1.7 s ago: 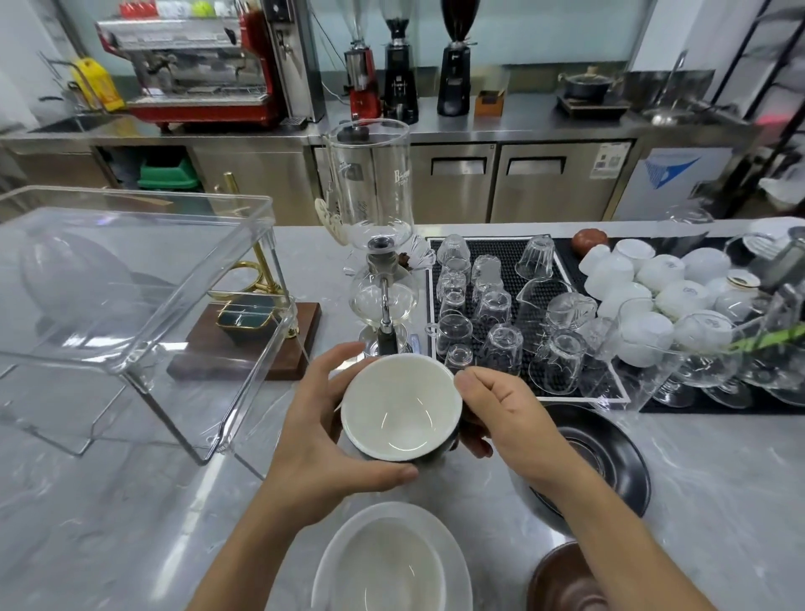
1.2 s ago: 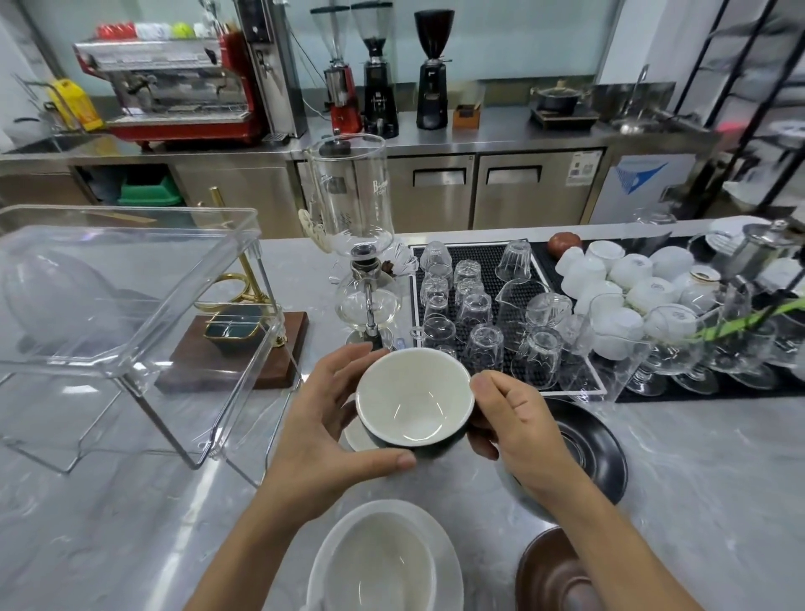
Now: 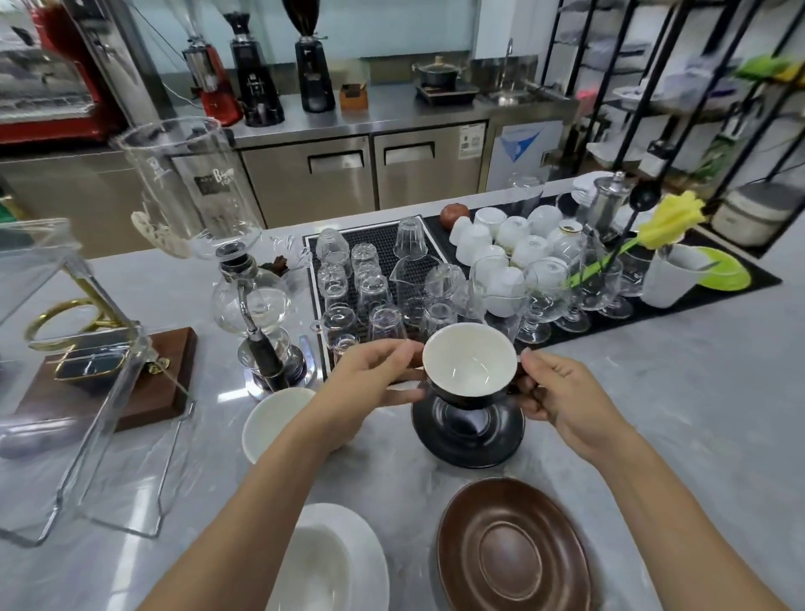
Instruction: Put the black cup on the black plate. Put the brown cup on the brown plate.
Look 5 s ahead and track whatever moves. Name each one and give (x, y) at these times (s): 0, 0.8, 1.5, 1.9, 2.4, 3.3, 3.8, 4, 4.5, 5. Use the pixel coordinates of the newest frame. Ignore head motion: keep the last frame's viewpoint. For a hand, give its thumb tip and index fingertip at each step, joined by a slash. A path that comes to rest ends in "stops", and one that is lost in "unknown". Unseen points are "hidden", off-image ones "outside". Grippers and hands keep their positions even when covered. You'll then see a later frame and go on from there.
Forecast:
black cup with white interior: (469, 364) (470, 395) (472, 399) stops
left hand: (407, 348)/(427, 356) (417, 349)/(440, 381) (430, 393)/(435, 388) (429, 394)/(434, 387) (429, 392)/(434, 382) (286, 439)/(264, 395) (285, 480)/(249, 417) (298, 475)/(261, 408) (307, 469)/(267, 397) (305, 467)/(263, 389)
right hand: (519, 354)/(510, 384) (513, 386)/(516, 414) (510, 398)/(519, 407) (510, 399)/(521, 405) (509, 398)/(520, 401) (360, 418)/(360, 377) (351, 433)/(347, 408) (347, 428)/(343, 415) (342, 423)/(341, 433) (345, 421)/(337, 433)

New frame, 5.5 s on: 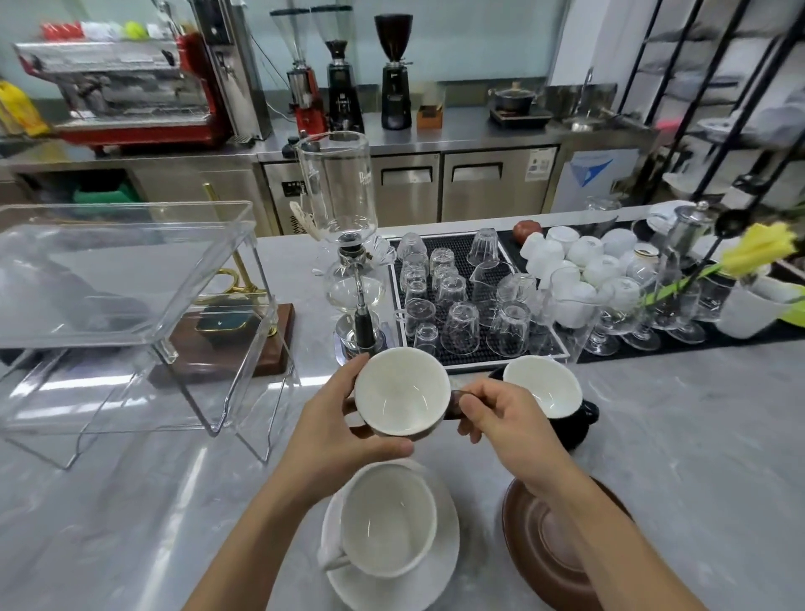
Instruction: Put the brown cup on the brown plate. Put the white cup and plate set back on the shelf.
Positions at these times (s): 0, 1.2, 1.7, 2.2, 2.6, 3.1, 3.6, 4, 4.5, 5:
brown cup with white interior: (402, 394) (576, 511) (589, 528) stops
left hand: (412, 457)/(385, 362) (593, 591)/(575, 478) outside/(594, 504) (624, 585)/(575, 482) (621, 586)/(572, 484) (631, 593)/(594, 499) (579, 553)/(517, 485) (432, 515)/(403, 473) (264, 516)/(295, 485) (323, 523)/(311, 495)
right hand: (461, 399)/(454, 411) (640, 519)/(632, 526) (648, 536)/(640, 541) (647, 534)/(642, 527) (648, 536)/(644, 529) (644, 536)/(647, 528) (639, 495)/(645, 490) (542, 474)/(542, 463) (455, 485)/(447, 471) (440, 497)/(446, 480)

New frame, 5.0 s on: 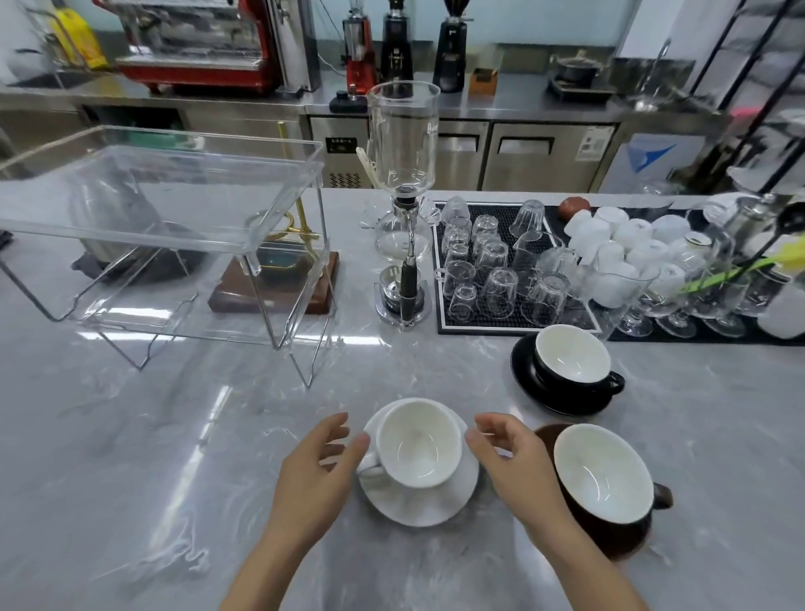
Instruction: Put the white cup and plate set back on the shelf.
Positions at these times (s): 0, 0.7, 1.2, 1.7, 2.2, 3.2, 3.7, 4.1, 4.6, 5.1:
white cup: (419, 445) (418, 444) (416, 448) (354, 451) (234, 475) (80, 366) (132, 278) (168, 247) (193, 246) (197, 249)
white saucer: (419, 498) (419, 498) (418, 502) (367, 508) (268, 530) (146, 419) (178, 329) (204, 298) (222, 295) (226, 297)
left hand: (362, 437)/(352, 414) (392, 457)/(378, 466) (390, 465)/(370, 471) (328, 482)/(306, 465) (190, 527)/(181, 495) (35, 386)/(30, 376) (88, 274)/(91, 294) (138, 241)/(131, 255) (155, 227)/(162, 240) (165, 235)/(159, 244)
right hand: (467, 431)/(473, 419) (449, 439)/(451, 450) (445, 445)/(454, 447) (390, 449)/(403, 427) (283, 461)/(298, 427) (118, 355)/(147, 344) (172, 264)/(195, 284) (191, 236)/(223, 243) (212, 234)/(254, 253) (217, 234)/(261, 247)

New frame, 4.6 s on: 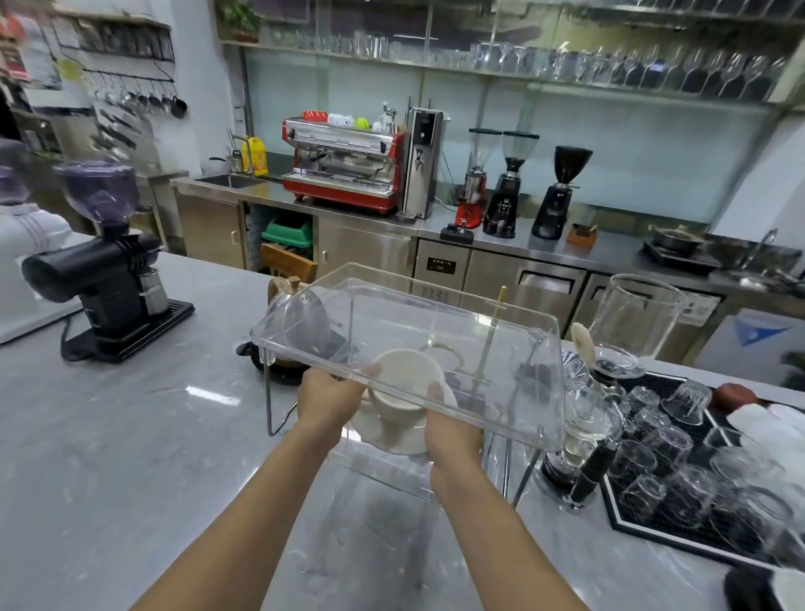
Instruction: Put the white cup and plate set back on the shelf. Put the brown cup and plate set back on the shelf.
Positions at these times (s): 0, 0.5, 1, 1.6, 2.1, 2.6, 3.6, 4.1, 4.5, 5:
white saucer: (398, 430) (397, 430) (392, 428) (399, 409) stops
left hand: (386, 364)/(370, 368) (382, 368)/(371, 374) (371, 360)/(364, 368) (387, 497)/(383, 464) outside/(444, 600) outside outside outside outside outside
right hand: (431, 379)/(449, 398) (433, 380)/(459, 395) (428, 390)/(450, 391) (401, 500)/(441, 433) outside/(496, 584) outside outside outside outside outside

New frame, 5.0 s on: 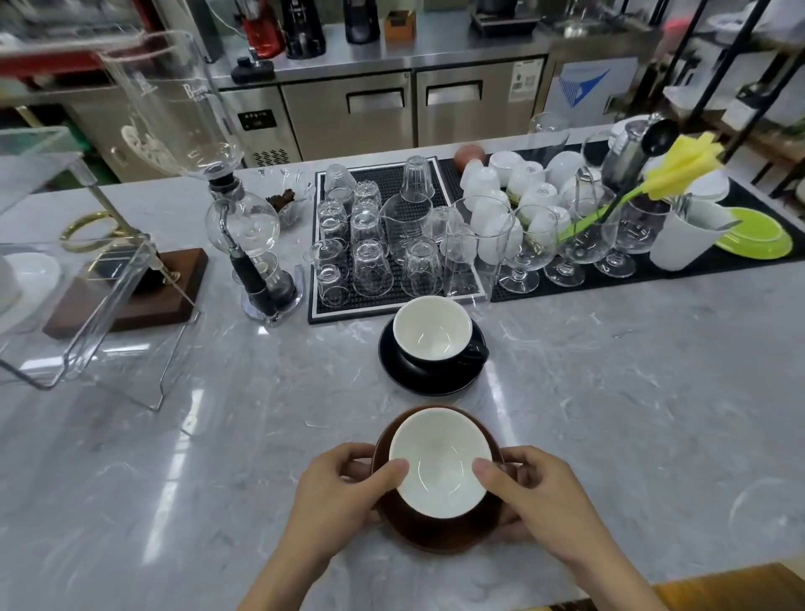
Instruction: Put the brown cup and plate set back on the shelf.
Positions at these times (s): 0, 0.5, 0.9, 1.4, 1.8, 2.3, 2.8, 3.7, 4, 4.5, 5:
brown cup with white interior: (440, 462) (439, 462) (439, 461) (395, 444) (311, 429) (202, 416) (136, 395) outside outside outside outside
brown saucer: (439, 522) (442, 523) (442, 522) (401, 507) (322, 495) (224, 483) (170, 469) (8, 228) outside (16, 199) (46, 209)
left hand: (405, 471)/(389, 458) (404, 468)/(389, 459) (399, 468)/(393, 465) (340, 463)/(346, 451) (212, 468)/(232, 448) outside/(38, 452) outside outside outside outside outside
right hand: (474, 470)/(484, 464) (469, 468)/(487, 466) (468, 469)/(492, 471) (419, 450)/(445, 446) (306, 438)/(352, 425) (131, 436)/(203, 413) outside/(62, 407) outside outside outside outside

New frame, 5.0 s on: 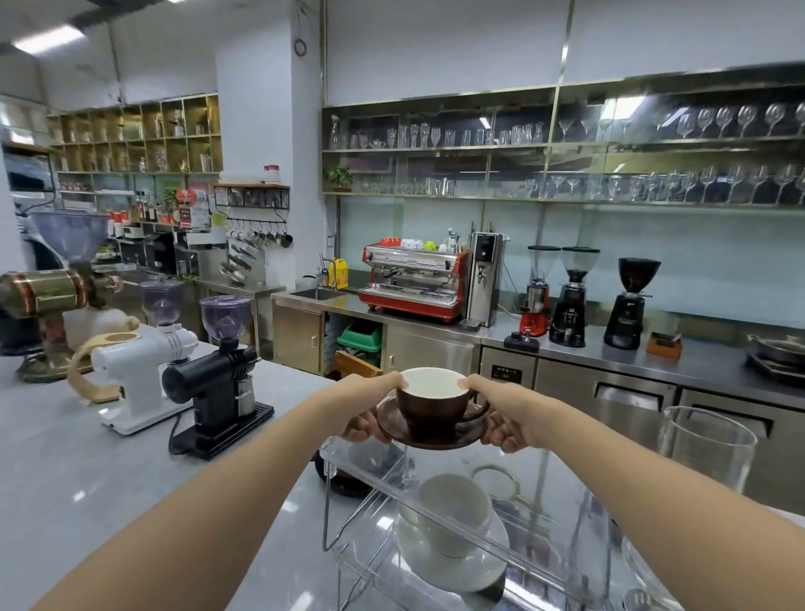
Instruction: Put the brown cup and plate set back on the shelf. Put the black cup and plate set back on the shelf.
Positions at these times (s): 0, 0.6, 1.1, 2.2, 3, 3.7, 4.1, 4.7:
brown cup with white interior: (434, 399) (433, 400) (432, 401) (403, 382) (403, 382) (403, 382) hidden hidden
brown saucer: (431, 431) (432, 432) (428, 434) (390, 401) (390, 401) (390, 401) hidden hidden
left hand: (404, 385)/(385, 420) (405, 382)/(384, 416) (407, 379)/(378, 408) (535, 410)/(520, 357) (801, 565)/(752, 476) outside outside outside
right hand: (460, 384)/(474, 425) (458, 387)/(472, 426) (459, 381)/(479, 420) (550, 415)/(556, 358) outside outside outside outside

